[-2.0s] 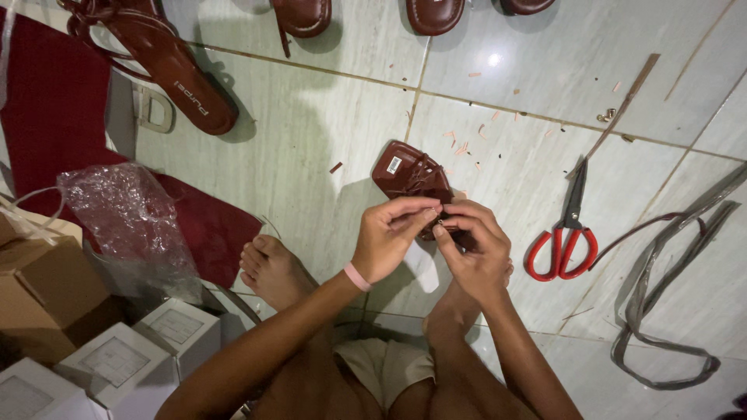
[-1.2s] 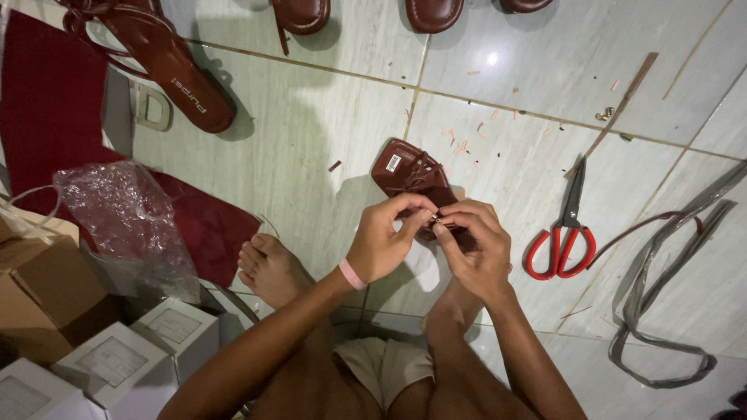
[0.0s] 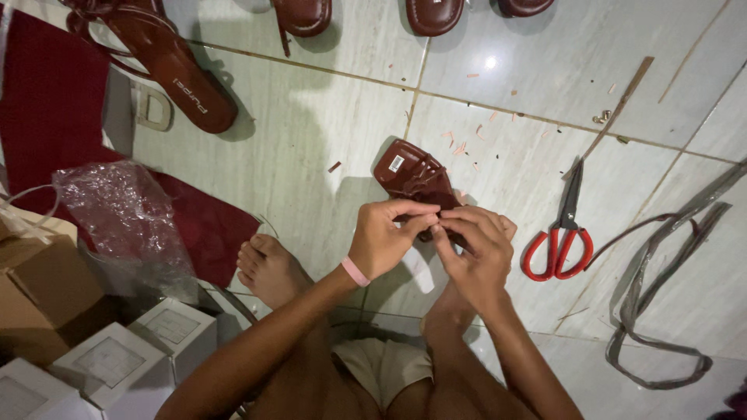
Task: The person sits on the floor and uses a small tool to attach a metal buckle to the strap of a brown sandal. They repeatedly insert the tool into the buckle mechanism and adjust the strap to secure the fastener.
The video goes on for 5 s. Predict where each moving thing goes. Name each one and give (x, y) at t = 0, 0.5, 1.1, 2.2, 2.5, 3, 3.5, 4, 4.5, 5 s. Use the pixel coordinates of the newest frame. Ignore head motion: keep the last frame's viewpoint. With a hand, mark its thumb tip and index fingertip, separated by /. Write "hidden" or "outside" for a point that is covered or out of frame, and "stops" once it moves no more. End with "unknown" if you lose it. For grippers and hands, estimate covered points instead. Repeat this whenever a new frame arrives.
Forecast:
left hand: (430, 217)/(436, 206) (429, 217)/(435, 207) (430, 217)/(436, 208) (432, 221)/(435, 214) (431, 221)/(434, 215) (435, 225)/(437, 218) (442, 235)/(445, 228) (433, 234)/(435, 224) (436, 235)/(439, 225) (431, 232)/(437, 224)
right hand: (435, 229)/(444, 221) (439, 225)/(444, 221) (439, 226)/(441, 223) (447, 232)/(444, 222) (451, 230)/(448, 221) (450, 228)/(447, 215) (454, 251)/(452, 237) (437, 250)/(441, 241) (435, 244)/(441, 239) (436, 241)/(441, 237)

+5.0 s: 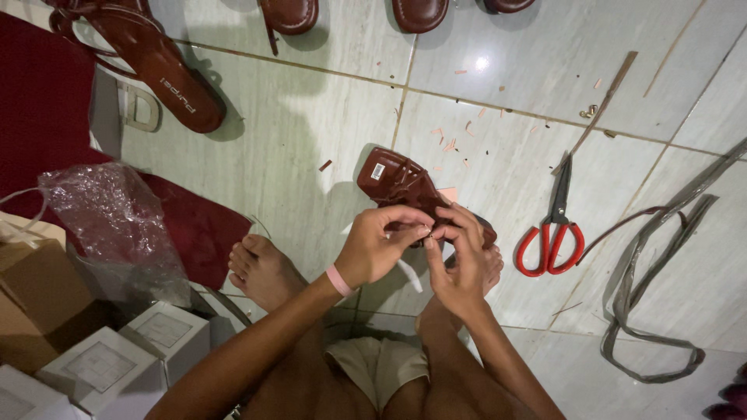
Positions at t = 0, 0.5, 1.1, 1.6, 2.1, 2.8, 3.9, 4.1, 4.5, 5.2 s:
left hand: (424, 230)/(431, 222) (420, 226)/(429, 215) (419, 227)/(427, 221) (419, 230)/(436, 215) (415, 230)/(434, 208) (414, 227)/(422, 204) (422, 231)/(423, 211) (421, 231)/(426, 213) (418, 231)/(430, 211) (418, 230)/(421, 224)

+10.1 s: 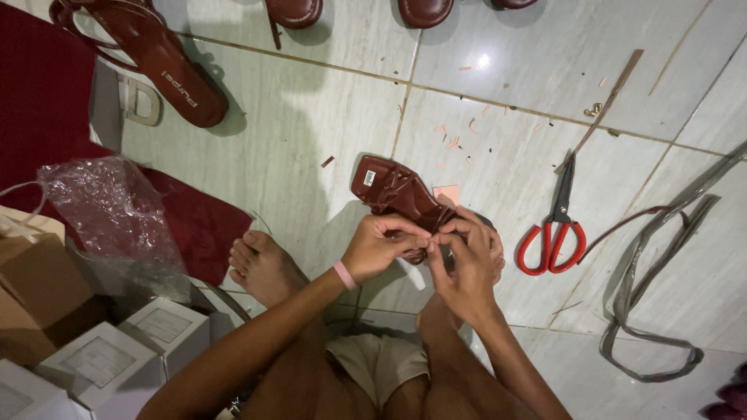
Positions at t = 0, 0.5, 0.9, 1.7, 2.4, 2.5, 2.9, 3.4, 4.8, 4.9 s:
brown strappy sandal: (420, 204) (420, 206) (419, 204) (420, 202) (402, 205) (397, 208) (388, 210) (392, 207) stops
left hand: (423, 240)/(426, 234) (420, 242)/(425, 238) (426, 239)/(427, 231) (410, 230)/(410, 219) (414, 259)/(415, 244) (413, 260)/(413, 244) (401, 249)/(402, 243) (411, 254)/(412, 246) stops

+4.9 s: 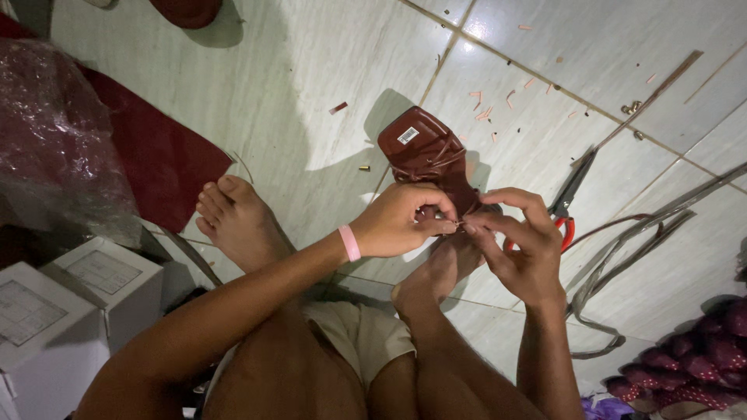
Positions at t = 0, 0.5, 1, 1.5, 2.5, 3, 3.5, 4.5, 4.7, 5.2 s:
brown strappy sandal: (440, 175) (440, 176) (443, 174) (445, 174) (449, 173) (464, 166) (482, 147) (491, 149) (497, 149) (482, 143)
small metal fastener: (462, 222) (464, 220) (466, 219) (467, 217) hidden hidden (492, 162) (516, 151) (521, 156) (514, 156)
left hand: (453, 228)/(450, 223) (452, 227)/(453, 223) (453, 225)/(454, 218) (456, 227)/(452, 219) (458, 219)/(457, 213) (473, 212)/(471, 207) (483, 170)/(476, 164) (492, 171)/(486, 171) (476, 139)/(480, 139) (457, 167)/(460, 159)
right hand: (470, 227)/(470, 216) (469, 230)/(463, 215) (469, 224)/(466, 218) (473, 226)/(479, 217) (477, 227)/(480, 215) (489, 212)/(496, 206) (504, 173)/(501, 156) (530, 147)/(520, 141) (540, 146)/(535, 139) (509, 149)/(515, 134)

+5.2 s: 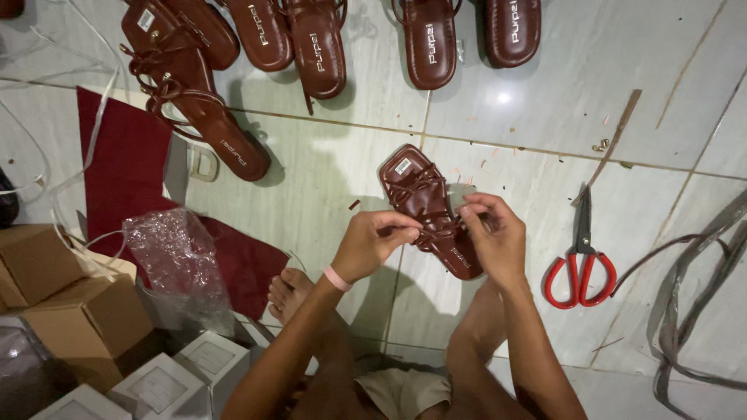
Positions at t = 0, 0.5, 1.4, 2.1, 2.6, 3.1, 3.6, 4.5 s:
brown strappy sandal: (431, 212) (423, 208) (415, 203) stops
small metal fastener: (461, 216) (446, 218) (422, 224) hidden hidden (413, 228) stops
left hand: (415, 234)/(418, 227) (419, 230)/(425, 225) (416, 231)/(422, 226) (411, 228)/(413, 223) (410, 231)/(410, 227) (403, 229)/(403, 224) (405, 232)/(410, 231) (410, 239)/(410, 228)
right hand: (464, 211)/(467, 199) (453, 226)/(461, 204) (428, 234)/(434, 204) (422, 234)/(425, 224) stops

